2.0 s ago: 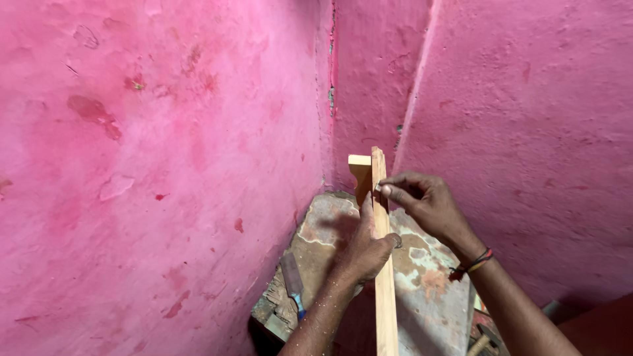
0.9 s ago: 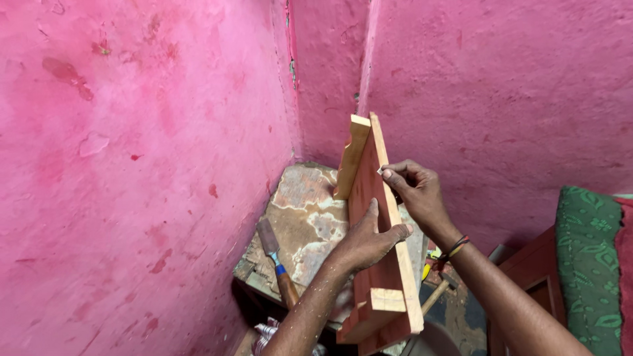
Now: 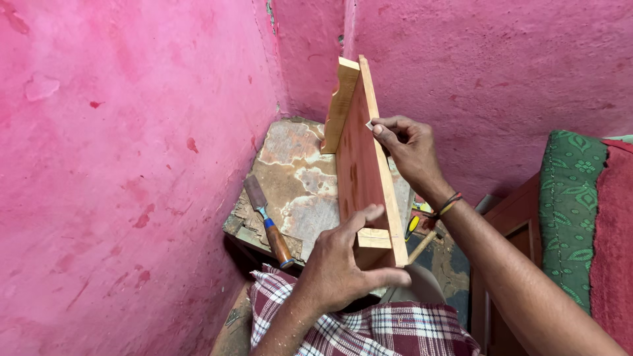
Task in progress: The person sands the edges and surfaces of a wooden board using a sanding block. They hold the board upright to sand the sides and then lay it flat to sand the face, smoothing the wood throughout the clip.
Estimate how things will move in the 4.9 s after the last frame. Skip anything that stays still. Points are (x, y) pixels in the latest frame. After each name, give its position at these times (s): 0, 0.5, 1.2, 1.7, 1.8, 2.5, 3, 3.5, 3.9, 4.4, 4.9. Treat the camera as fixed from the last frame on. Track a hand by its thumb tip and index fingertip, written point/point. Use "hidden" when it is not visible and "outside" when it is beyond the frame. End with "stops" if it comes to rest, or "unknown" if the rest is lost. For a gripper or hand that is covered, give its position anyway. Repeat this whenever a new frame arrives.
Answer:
folded brown sandpaper: (374, 127) (384, 210) (389, 211) (385, 220) (390, 253) (381, 229) (378, 226) (406, 230) (419, 227) (427, 220) (425, 221)
left hand: (411, 285)/(378, 205) (402, 279)/(374, 221) (402, 282)/(378, 233) (397, 283)/(374, 234) (400, 283)/(379, 238) (362, 235)/(376, 229) (351, 234)/(374, 233) (359, 245)/(376, 230) (373, 256)/(372, 232) (376, 260)/(373, 230) (388, 256)/(377, 233)
right hand: (377, 130)/(373, 125) (390, 216)/(388, 215) (395, 219)/(391, 217) (393, 234)/(389, 231) (398, 259)/(393, 254) (390, 234)/(387, 232) (387, 230)/(382, 228) (386, 243)/(394, 221) (394, 236)/(402, 203) (399, 239)/(405, 190) (399, 239)/(403, 191)

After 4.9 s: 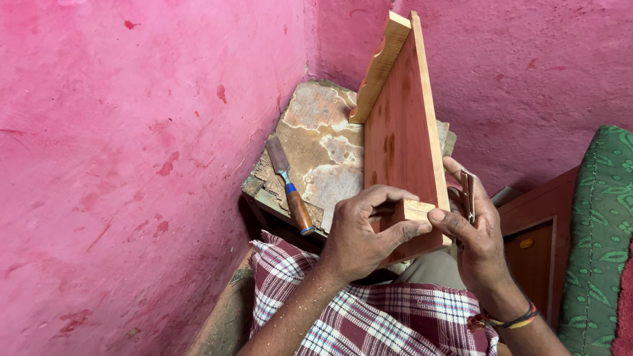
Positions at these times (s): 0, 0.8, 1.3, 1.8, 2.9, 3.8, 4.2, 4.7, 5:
wooden board with two shaped legs: (404, 135) (402, 133) (407, 139) (426, 155) (393, 133) (409, 120) (407, 119) (408, 119) (403, 114)
folded brown sandpaper: (468, 197) (469, 195) (481, 159) (521, 153) (452, 140) (420, 152) (414, 143) (412, 118) (415, 110)
left hand: (424, 227)/(413, 202) (406, 194)/(411, 208) (406, 226)/(408, 218) (442, 247)/(448, 229) (420, 199)/(398, 161) (412, 206)/(400, 156) (416, 200)/(401, 156) (419, 198)/(405, 150) (411, 188)/(404, 147)
right hand: (439, 211)/(445, 163) (434, 214)/(445, 162) (439, 165)/(458, 146) (499, 165)/(494, 146) (416, 153)/(427, 123) (430, 154)/(423, 139) (424, 150)/(418, 149) (415, 120)/(413, 121) (421, 109)/(418, 113)

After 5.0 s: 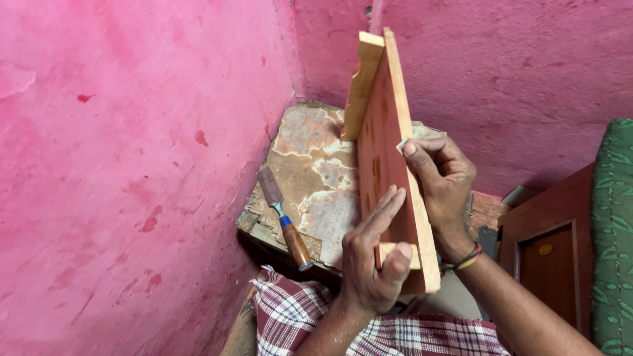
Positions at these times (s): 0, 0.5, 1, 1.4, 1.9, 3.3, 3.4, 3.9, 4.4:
wooden board with two shaped legs: (390, 161) (381, 141) (377, 129) (376, 121) (371, 119) (381, 118) (380, 115) (387, 115) (390, 121)
folded brown sandpaper: (405, 146) (392, 118) (386, 102) (385, 97) (382, 100) (385, 164) (385, 186) (385, 165) (443, 212)
left hand: (404, 250)/(396, 190) (383, 203)/(384, 162) (378, 181)/(378, 146) (374, 174)/(379, 143) (371, 165)/(369, 157) (361, 162)/(370, 156) (357, 164)/(370, 166) (355, 165)/(369, 170) (359, 156)/(369, 151)
right hand: (411, 146)/(408, 149) (397, 116)/(397, 121) (392, 99)/(392, 105) (391, 94)/(391, 100) (388, 102)/(385, 105) (394, 177)/(389, 178) (395, 187)/(388, 185) (394, 169)/(388, 170) (445, 179)/(435, 163)

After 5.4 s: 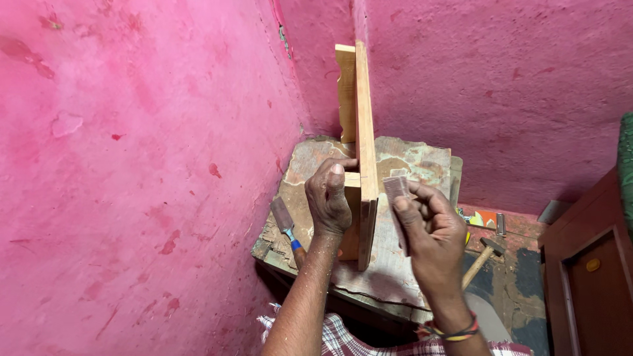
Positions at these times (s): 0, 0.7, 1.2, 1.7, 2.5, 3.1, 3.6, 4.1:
folded brown sandpaper: (399, 201) (381, 194) (382, 186) (382, 184) (394, 203) (385, 204) (383, 203) (393, 192)
right hand: (401, 202)/(401, 186) (383, 193)/(384, 231) (383, 191)/(385, 225) (382, 188)/(386, 223) (397, 205)/(390, 221) (380, 203)/(386, 212) (381, 206)/(389, 217) (397, 179)/(395, 214)

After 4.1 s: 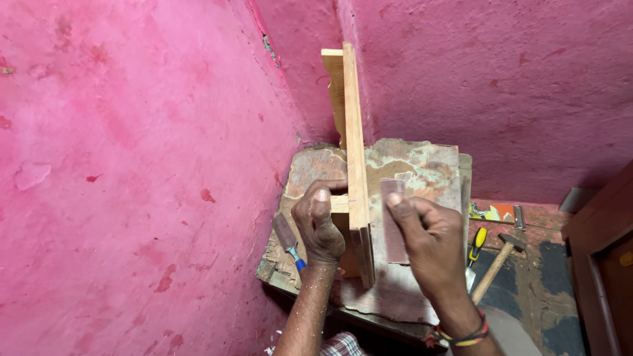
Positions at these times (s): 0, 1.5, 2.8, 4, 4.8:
folded brown sandpaper: (394, 213) (370, 141) (370, 164) (369, 121) (368, 159)
left hand: (321, 191)/(344, 184) (320, 192)/(331, 209) (322, 196)/(330, 215) (316, 196)/(328, 214) (310, 197)/(338, 195)
right hand: (396, 199)/(398, 236) (368, 138)/(381, 172) (371, 163)/(378, 199) (369, 123)/(373, 148) (365, 161)/(375, 187)

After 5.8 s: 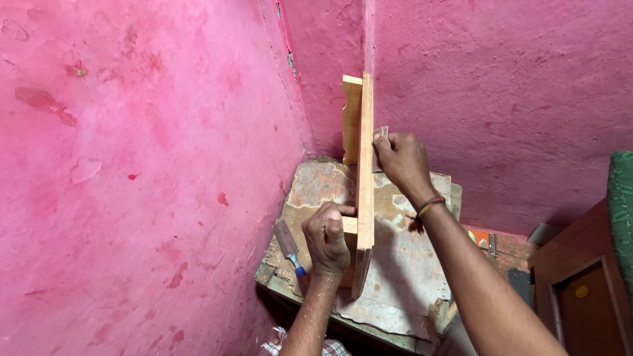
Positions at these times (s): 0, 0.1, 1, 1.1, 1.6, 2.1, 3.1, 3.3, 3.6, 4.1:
folded brown sandpaper: (382, 136) (379, 129) (380, 193) (380, 206) (391, 149) (378, 102) (383, 177) (385, 214) (411, 228) (417, 180)
right hand: (381, 136)/(384, 160) (377, 127)/(380, 151) (379, 194)/(378, 224) (378, 208)/(377, 236) (395, 140)/(398, 169) (377, 102)/(382, 122) (384, 180)/(391, 208) (385, 220)/(394, 251) (414, 222)/(408, 252) (416, 171)/(410, 192)

